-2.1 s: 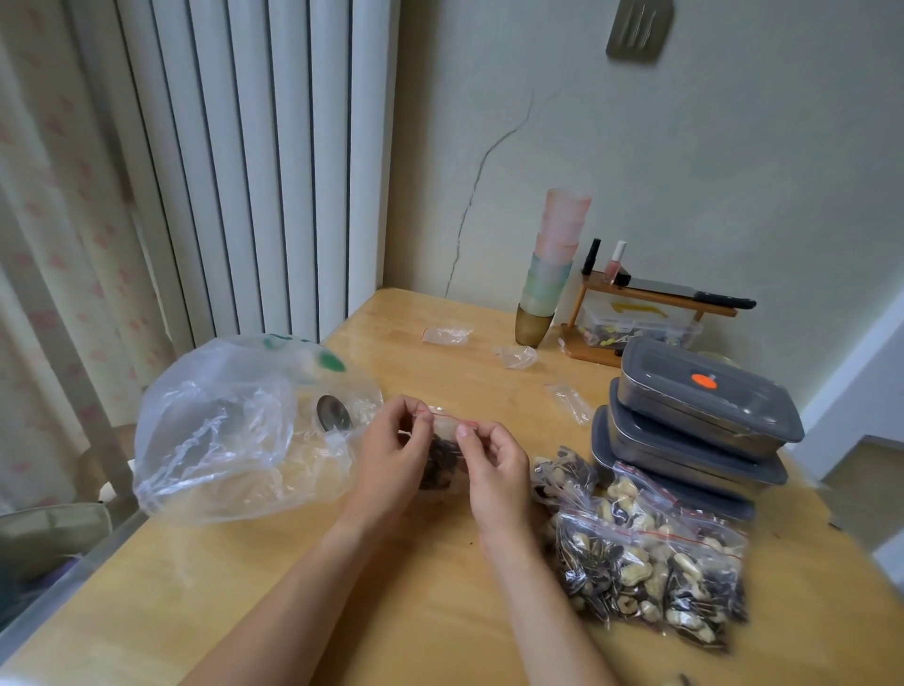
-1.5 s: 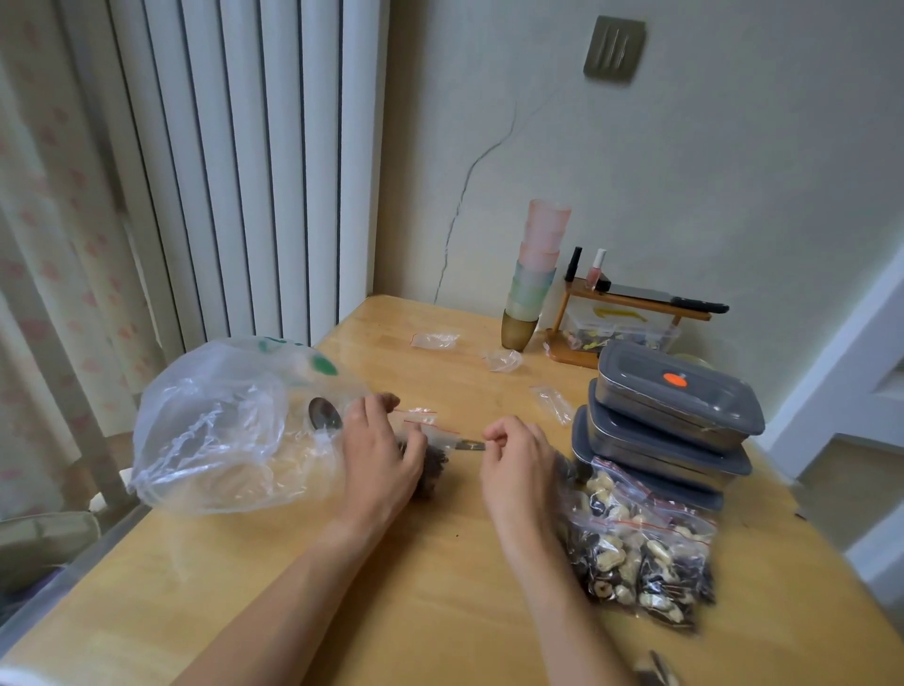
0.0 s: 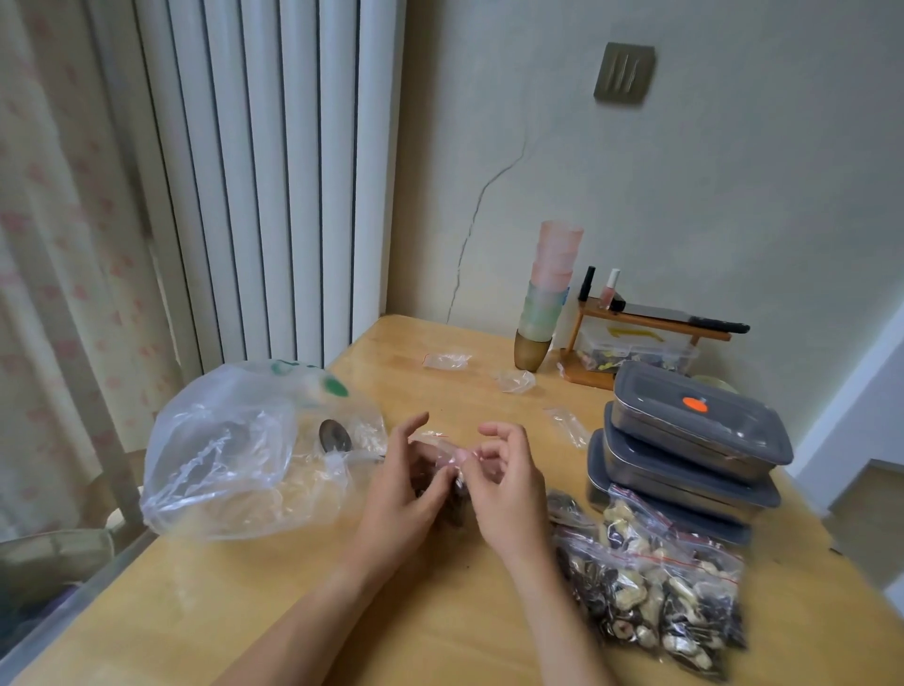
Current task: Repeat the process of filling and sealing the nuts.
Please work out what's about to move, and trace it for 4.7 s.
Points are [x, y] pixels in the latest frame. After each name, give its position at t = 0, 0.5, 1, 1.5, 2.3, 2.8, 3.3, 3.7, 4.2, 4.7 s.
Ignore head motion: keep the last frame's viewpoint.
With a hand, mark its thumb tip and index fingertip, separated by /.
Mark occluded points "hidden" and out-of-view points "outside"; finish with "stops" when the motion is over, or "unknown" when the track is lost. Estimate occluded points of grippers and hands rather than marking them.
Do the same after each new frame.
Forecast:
small zip bag of nuts and seeds: [444, 478] [445, 488] [449, 492] [449, 496] [444, 504] [446, 497] [444, 496] [444, 494] stops
left hand: [449, 466]/[430, 414] [439, 450]/[445, 461] [447, 453]/[446, 472] [449, 456]/[444, 470] [443, 460]/[441, 473] [443, 455]/[442, 467] stops
right hand: [463, 453]/[479, 435] [461, 457]/[453, 456] [465, 456]/[457, 459] [464, 458]/[457, 460] [451, 457]/[447, 464] [458, 455]/[458, 462] [454, 456]/[450, 460] [453, 458]/[448, 462] [462, 454]/[457, 459] [461, 456]/[457, 457]

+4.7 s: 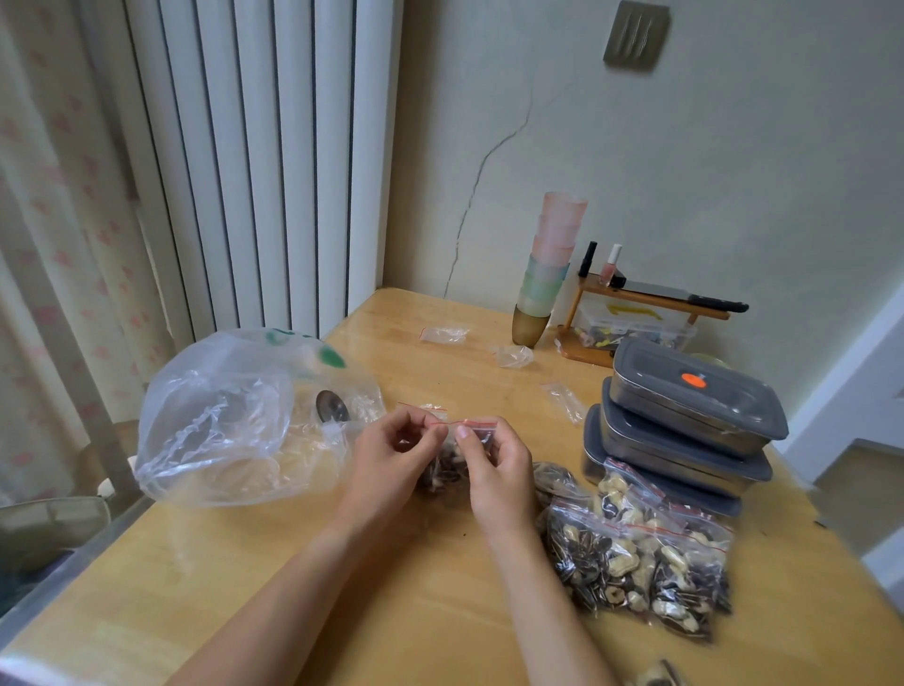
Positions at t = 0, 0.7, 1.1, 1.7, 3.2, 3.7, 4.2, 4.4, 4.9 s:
small zip bag of nuts and seeds: [558, 485] [558, 485] [558, 485] [558, 485] [439, 458] [440, 450] [443, 454] [444, 457] [446, 462]
left hand: [443, 426]/[441, 436] [442, 424]/[442, 440] [446, 428]/[441, 439] [437, 449]/[425, 443] [442, 420]/[444, 431] [425, 408]/[433, 420] [439, 418]/[445, 420] [443, 422]/[441, 429] [444, 420]/[446, 432]
right hand: [460, 427]/[456, 429] [471, 423]/[457, 427] [492, 425]/[472, 439] [486, 431]/[491, 412] [436, 431]/[454, 411] [449, 418]/[438, 425] [453, 419]/[447, 422] [457, 419]/[453, 423] [455, 418]/[452, 430]

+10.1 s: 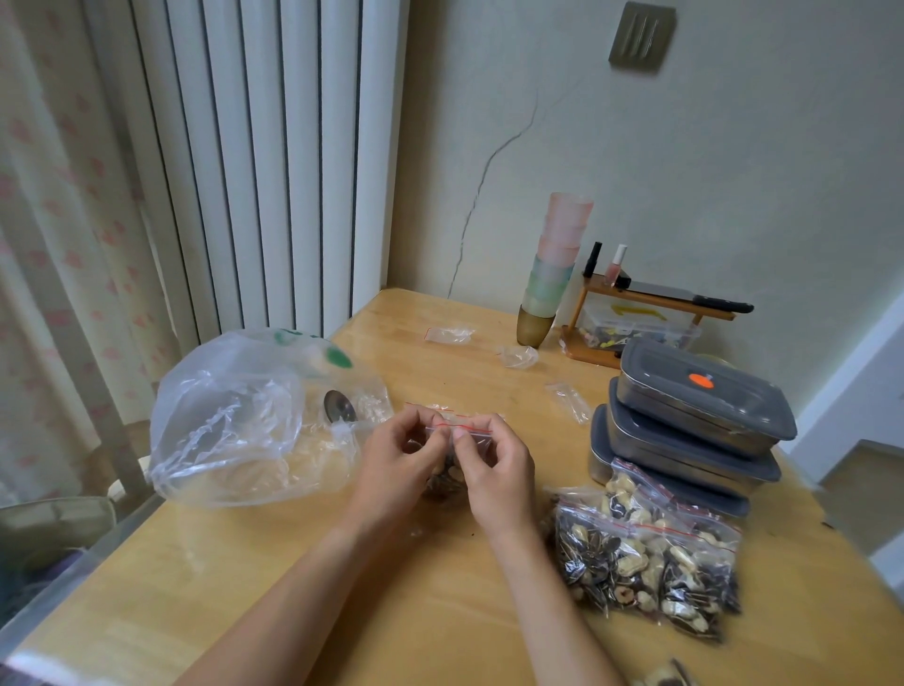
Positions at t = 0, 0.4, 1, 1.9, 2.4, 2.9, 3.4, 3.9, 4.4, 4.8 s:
small zip bag of nuts and seeds: [449, 464] [453, 463] [458, 460] [473, 424] stops
small zip bag of nuts and seeds: [583, 553] [583, 553] [583, 553] [583, 553] [607, 585] [484, 505] [431, 471] stops
left hand: [444, 428]/[444, 438] [447, 422]/[446, 438] [445, 423]/[446, 443] [470, 474]/[480, 474] [479, 469]/[492, 474] [471, 456]/[468, 467] [415, 431]/[427, 439] [428, 432]/[437, 435] [428, 433]/[438, 441] [427, 433]/[437, 442]
right hand: [458, 429]/[455, 432] [467, 429]/[467, 429] [489, 427]/[484, 446] [568, 451]/[555, 453] [595, 499]/[591, 515] [467, 452]/[461, 457] [440, 436]/[438, 439] [442, 432]/[438, 442] [443, 435]/[440, 449] [442, 434]/[444, 451]

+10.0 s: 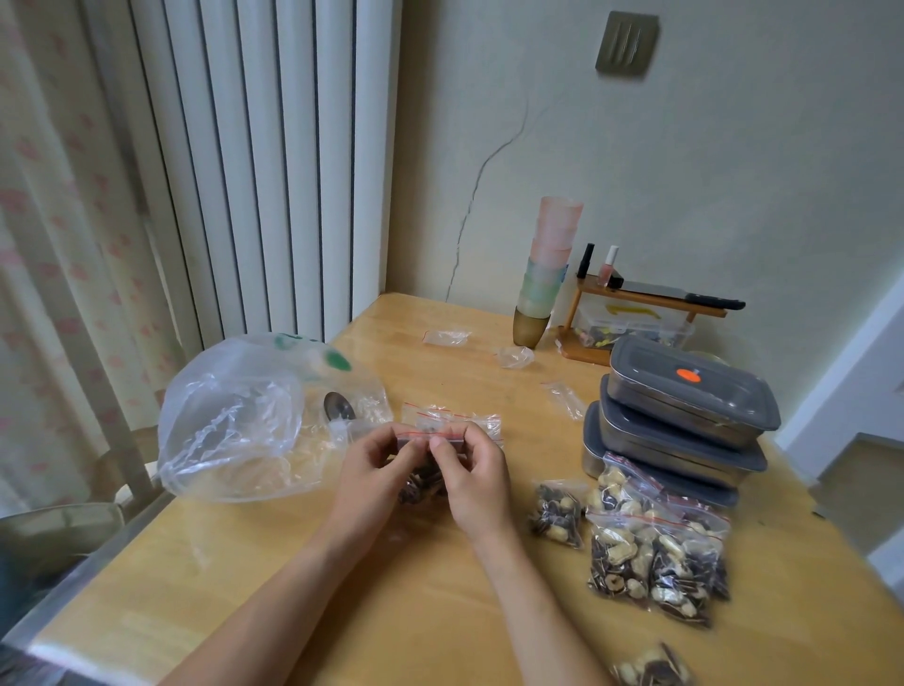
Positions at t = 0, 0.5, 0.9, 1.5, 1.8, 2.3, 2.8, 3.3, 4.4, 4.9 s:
small zip bag of nuts and seeds: [425, 470] [425, 470] [426, 471] [428, 470] [424, 473] [426, 473] [430, 472] [431, 470] [436, 484] hidden
small zip bag of nuts and seeds: [558, 513] [558, 513] [558, 513] [558, 513] [558, 513] [558, 513] [558, 513] [558, 513] hidden [440, 467]
left hand: [425, 440]/[433, 443] [419, 436]/[424, 448] [422, 437]/[429, 448] [429, 438]/[437, 442] [425, 438]/[430, 449] [420, 438]/[422, 451] [422, 439]/[423, 450] [423, 437]/[424, 449] [420, 441]/[424, 428] [464, 482]/[467, 454]
right hand: [434, 438]/[428, 441] [436, 437]/[431, 440] [434, 438]/[429, 439] [439, 436]/[435, 444] [434, 442]/[436, 451] [437, 440]/[438, 452] [445, 438]/[443, 446] [447, 435]/[444, 443] [536, 478]/[511, 472] [471, 431]/[459, 429]

